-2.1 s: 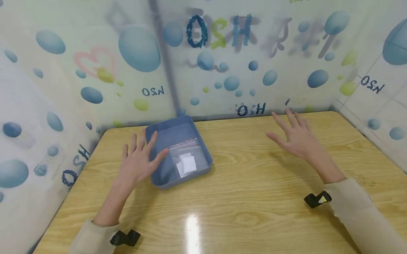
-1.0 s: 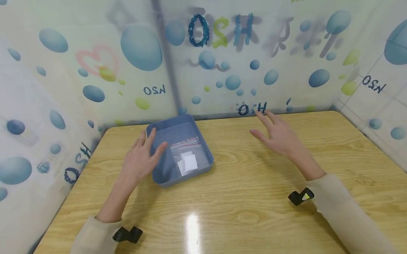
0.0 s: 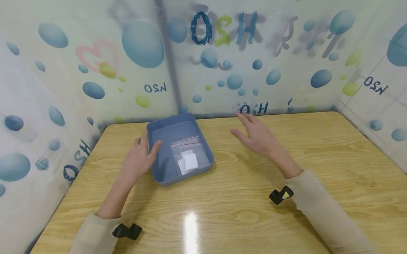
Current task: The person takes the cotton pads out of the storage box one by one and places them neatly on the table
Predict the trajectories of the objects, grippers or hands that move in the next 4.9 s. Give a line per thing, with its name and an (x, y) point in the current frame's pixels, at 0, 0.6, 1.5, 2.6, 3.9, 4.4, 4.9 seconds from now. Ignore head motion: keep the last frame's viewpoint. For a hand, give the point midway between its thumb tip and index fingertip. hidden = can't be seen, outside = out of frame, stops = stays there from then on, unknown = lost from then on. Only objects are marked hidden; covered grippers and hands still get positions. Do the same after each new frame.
small clear zip bag with white cotton pad: (189, 154) (189, 154) (189, 154) (189, 154) (178, 157) stops
left hand: (149, 135) (147, 137) (148, 145) stops
right hand: (230, 121) (220, 123) (200, 132) (182, 149) (179, 153) (184, 161) (183, 163)

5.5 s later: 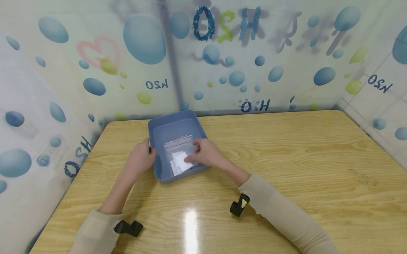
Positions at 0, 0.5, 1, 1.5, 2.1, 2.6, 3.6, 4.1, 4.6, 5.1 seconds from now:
small clear zip bag with white cotton pad: (180, 154) (180, 154) (180, 154) (181, 152) (184, 145) (193, 132) (214, 117) (222, 119) (222, 128) (221, 129)
right hand: (185, 152) (189, 149) (188, 149) (186, 145) (187, 139) (198, 125) (219, 114) (226, 115) (226, 122) (225, 124)

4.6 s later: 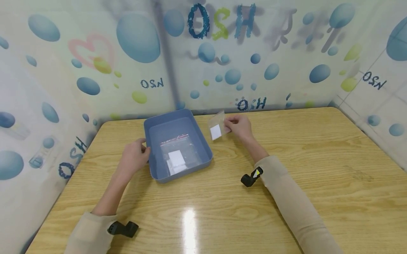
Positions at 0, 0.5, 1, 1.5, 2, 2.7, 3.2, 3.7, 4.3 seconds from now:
right hand: (222, 121) (222, 123) (222, 123) (222, 124) (225, 124) (214, 119) (204, 123) (193, 131) (186, 141)

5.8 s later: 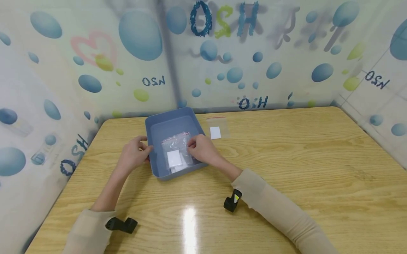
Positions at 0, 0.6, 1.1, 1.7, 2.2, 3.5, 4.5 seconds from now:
small clear plastic bag with white cotton pad: (175, 151) (176, 149) (176, 145) (185, 135) (191, 125) (218, 113) (235, 116)
right hand: (185, 148) (182, 145) (181, 141) (188, 131) (195, 122) (222, 108) (239, 111)

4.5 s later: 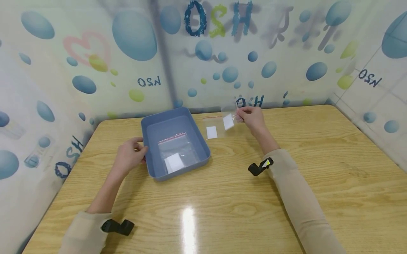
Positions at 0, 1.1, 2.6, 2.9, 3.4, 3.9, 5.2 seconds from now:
small clear plastic bag with white cotton pad: (231, 116) (237, 122) (234, 126) stops
right hand: (235, 111) (242, 122) (240, 123) (241, 122) (233, 115) (223, 115) (193, 127)

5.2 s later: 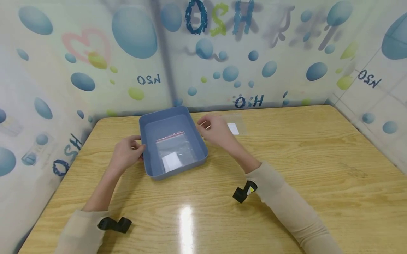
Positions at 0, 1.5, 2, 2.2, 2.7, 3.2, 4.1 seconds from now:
right hand: (194, 126) (181, 146) (179, 148) (177, 149) (177, 151) (180, 147) (180, 142)

